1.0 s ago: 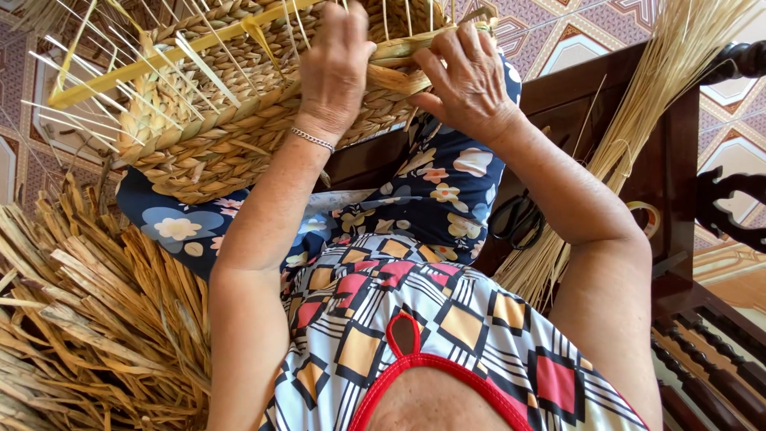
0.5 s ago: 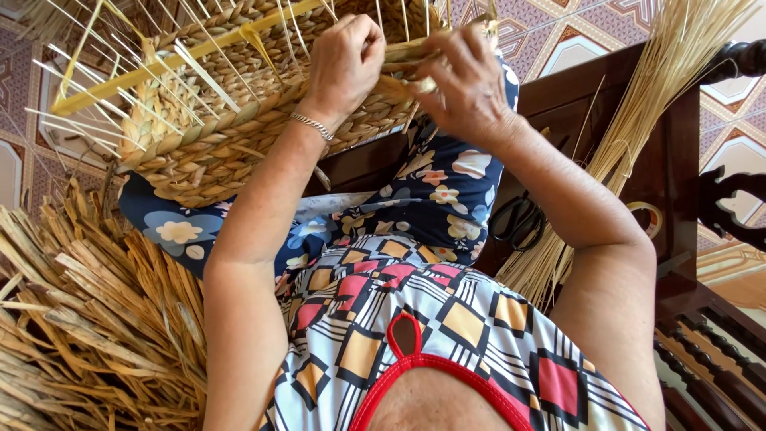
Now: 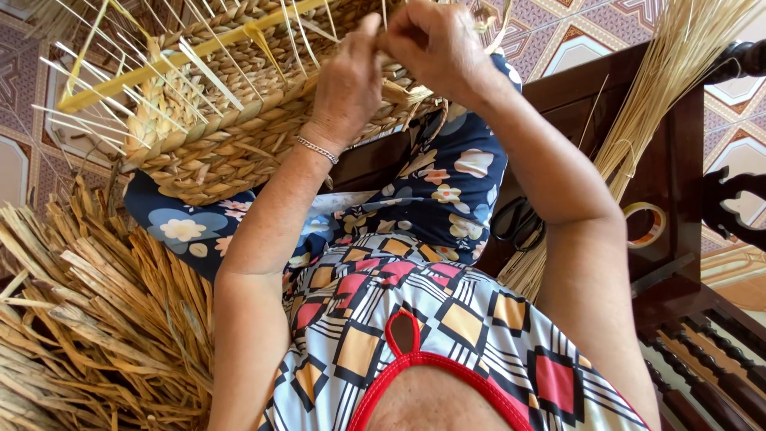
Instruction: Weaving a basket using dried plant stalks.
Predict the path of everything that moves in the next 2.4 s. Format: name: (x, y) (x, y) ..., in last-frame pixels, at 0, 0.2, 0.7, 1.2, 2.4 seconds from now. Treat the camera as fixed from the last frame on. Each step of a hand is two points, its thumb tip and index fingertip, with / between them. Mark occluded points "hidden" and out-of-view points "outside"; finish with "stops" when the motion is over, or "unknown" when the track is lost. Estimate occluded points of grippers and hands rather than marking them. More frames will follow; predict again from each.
flat dried weaving stalks: (405, 62) (398, 65) (425, 56) (425, 67) (410, 44)
left hand: (382, 57)/(377, 23) (369, 47)/outside (367, 43)/(367, 32) (381, 47)/(377, 54) (385, 61)/(384, 57)
right hand: (388, 45)/(396, 38) (383, 87)/(399, 48) (422, 78)/(431, 52) (432, 75)/(437, 54) (424, 33)/(433, 39)

